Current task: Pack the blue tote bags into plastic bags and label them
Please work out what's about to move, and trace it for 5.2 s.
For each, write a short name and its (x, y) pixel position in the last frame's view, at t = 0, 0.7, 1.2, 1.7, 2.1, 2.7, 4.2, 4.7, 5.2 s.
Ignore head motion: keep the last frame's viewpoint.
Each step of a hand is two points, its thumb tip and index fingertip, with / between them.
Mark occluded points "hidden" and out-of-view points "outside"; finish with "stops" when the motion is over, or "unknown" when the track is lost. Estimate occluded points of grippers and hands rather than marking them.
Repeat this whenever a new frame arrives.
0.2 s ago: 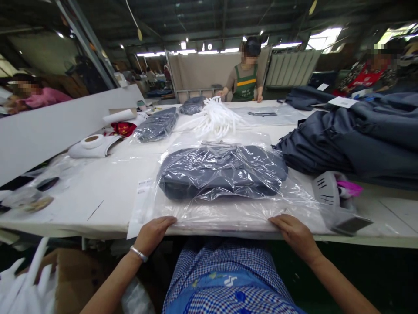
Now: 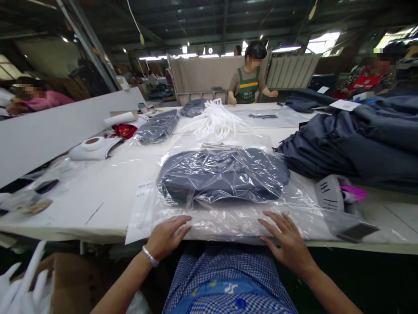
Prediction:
blue tote bag: (223, 174) (227, 169) (226, 168) (232, 176) stops
left hand: (187, 226)/(192, 220) (223, 194)/(226, 187) (202, 187)/(209, 177) (182, 199)/(186, 185) (147, 222)/(163, 212) (157, 197)/(161, 194) (48, 285)/(46, 284) (49, 283)/(36, 288) outside
right hand: (265, 235)/(258, 221) (237, 236)/(229, 238) (238, 238)/(229, 238) (277, 192)/(282, 175) (297, 214)/(280, 206) (280, 207)/(272, 190) unknown

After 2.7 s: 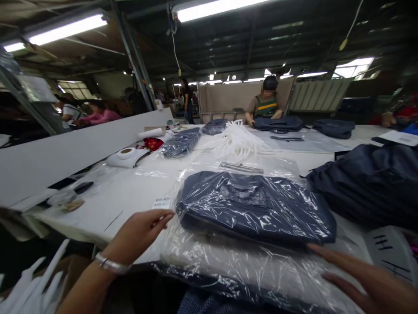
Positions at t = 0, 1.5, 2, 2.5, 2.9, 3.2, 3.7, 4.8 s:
white foam strip: hidden hidden outside (23, 265) (180, 159) outside outside outside
left hand: (174, 219)/(177, 215) (59, 293)/(59, 291) (61, 288)/(50, 291) (45, 188)/(33, 193) (106, 137)/(164, 130) (266, 194)/(271, 190) (287, 259)/(292, 251) (252, 225)/(252, 225)

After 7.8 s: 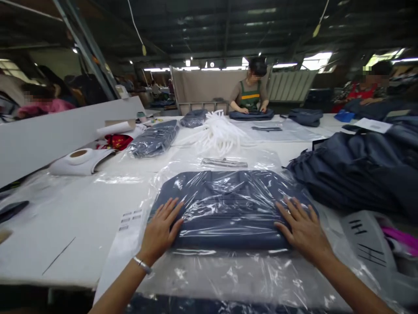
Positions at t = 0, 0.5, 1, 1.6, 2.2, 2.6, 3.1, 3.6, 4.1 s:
blue tote bag: (229, 209) (227, 206) (228, 210) (229, 212) (224, 215) (222, 213) (221, 214) (217, 211) (217, 210)
clear plastic bag: (229, 227) (227, 226) (224, 227) (225, 229) (220, 231) (219, 231) (217, 231) (215, 228) (216, 226)
left hand: (182, 220)/(184, 203) (180, 226)/(182, 209) (180, 244)/(191, 229) (177, 242)/(193, 232) (180, 245)/(194, 232) (181, 246)/(194, 232) (184, 248)/(196, 230) (182, 242)/(193, 222) (182, 241)/(192, 221)
right hand: (276, 224)/(275, 205) (296, 228)/(303, 210) (307, 262)/(297, 243) (353, 279)/(327, 257) outside/(376, 306) outside outside outside/(387, 302) (374, 299)/(369, 284)

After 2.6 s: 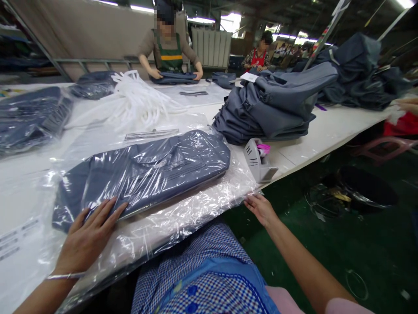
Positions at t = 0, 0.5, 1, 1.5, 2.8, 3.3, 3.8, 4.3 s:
blue tote bag: (147, 174) (144, 176) (142, 176) (143, 176) (159, 174) (155, 167) stops
clear plastic bag: (153, 192) (150, 193) (148, 192) (149, 190) (164, 190) (159, 183) stops
left hand: (115, 224)/(125, 205) (119, 224)/(126, 202) (116, 221)/(122, 198) (116, 221)/(121, 198) (106, 218)/(119, 195) (106, 219)/(126, 202) (112, 218)/(130, 201) (110, 217)/(131, 201)
right hand: (248, 194)/(250, 193) (252, 191)/(255, 189) (255, 189)/(259, 182) (253, 183)/(253, 178) (216, 185)/(203, 174) (215, 170)/(203, 166) (214, 205)/(202, 195) (209, 205)/(203, 202)

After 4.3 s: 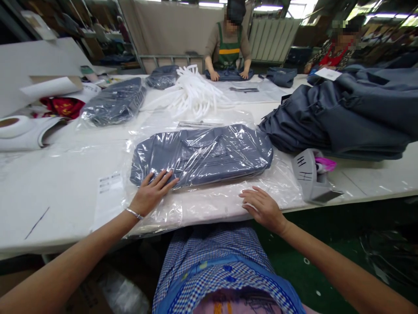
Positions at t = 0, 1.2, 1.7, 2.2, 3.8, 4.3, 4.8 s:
blue tote bag: (202, 156) (214, 155) (217, 153) (198, 156) (193, 161) stops
clear plastic bag: (204, 171) (214, 157) (217, 154) (198, 157) (193, 161) stops
left hand: (162, 188)/(179, 180) (168, 210)/(166, 196) (148, 173)/(154, 173) (157, 167)/(154, 173) unknown
right hand: (245, 206)/(241, 202) (230, 163)/(230, 164) (230, 163)/(230, 164) (236, 162)/(237, 163) (263, 154)/(266, 158) (283, 160)/(285, 147) (274, 143)/(272, 147)

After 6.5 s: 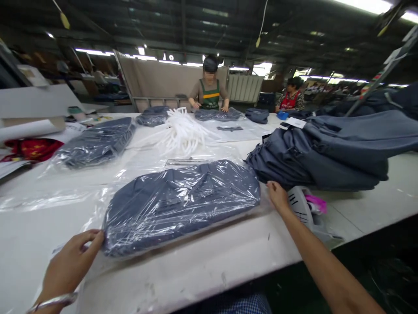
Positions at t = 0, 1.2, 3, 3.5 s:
left hand: (102, 234)/(103, 239) (151, 219)/(145, 224) (152, 217)/(147, 220) unknown
right hand: (269, 183)/(266, 183) (238, 193)/(240, 193) (281, 186)/(277, 182) (334, 225)/(327, 226)

